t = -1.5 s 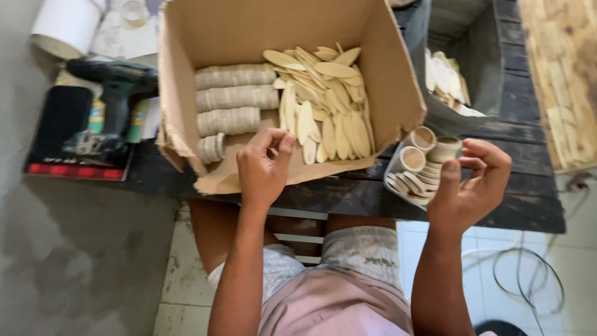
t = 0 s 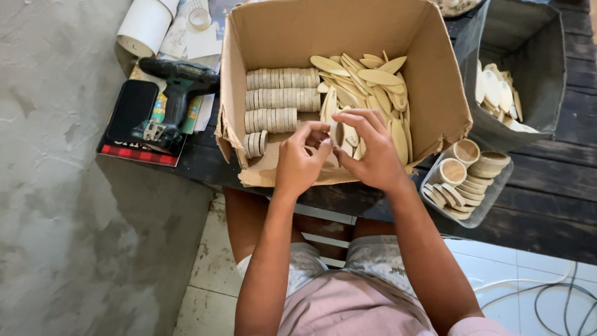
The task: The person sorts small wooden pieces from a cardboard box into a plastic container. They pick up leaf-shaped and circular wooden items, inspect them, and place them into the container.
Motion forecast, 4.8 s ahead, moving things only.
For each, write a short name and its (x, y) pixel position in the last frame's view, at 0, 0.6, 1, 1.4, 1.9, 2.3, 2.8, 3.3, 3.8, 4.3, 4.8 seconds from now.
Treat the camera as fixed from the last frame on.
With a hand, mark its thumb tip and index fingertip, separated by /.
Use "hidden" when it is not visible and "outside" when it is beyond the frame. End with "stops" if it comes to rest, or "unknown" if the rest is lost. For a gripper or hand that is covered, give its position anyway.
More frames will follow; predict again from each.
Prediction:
round wooden disc with pale rim: (337, 133) (333, 129) (337, 138) (342, 143) (334, 132) (331, 131) (339, 125) (336, 126) (340, 131) (341, 129) (354, 127)
left hand: (327, 143)/(329, 130) (318, 138)/(323, 118) (323, 138)/(330, 132) (332, 143)/(336, 137) (335, 152)/(327, 115) (338, 144)/(324, 115) (331, 144)/(323, 111) (330, 147)/(325, 112) (329, 138)/(329, 138) stops
right hand: (334, 149)/(334, 117) (335, 144)/(341, 112) (346, 134)/(342, 128) (350, 130)/(343, 136) (351, 129)/(345, 113) (342, 139)/(341, 126) (352, 130)/(350, 122) (346, 141)/(347, 112) (350, 128)/(345, 135) (338, 146)/(348, 108) (352, 144)/(360, 122)

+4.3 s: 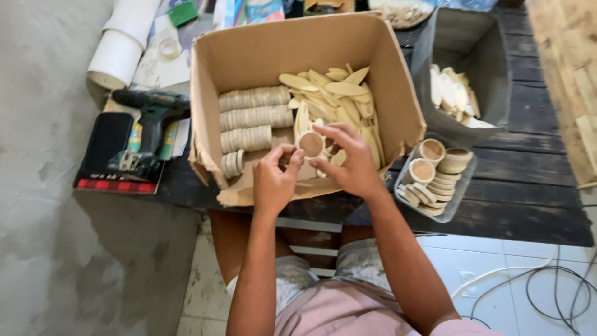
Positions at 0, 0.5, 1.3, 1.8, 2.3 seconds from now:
round wooden disc with pale rim: (311, 144) (321, 141) (447, 194) (433, 193) (431, 194)
right hand: (310, 160)/(315, 124) (321, 157)/(326, 135) (457, 194)/(457, 194) (437, 199)/(436, 193) (427, 202)/(435, 185)

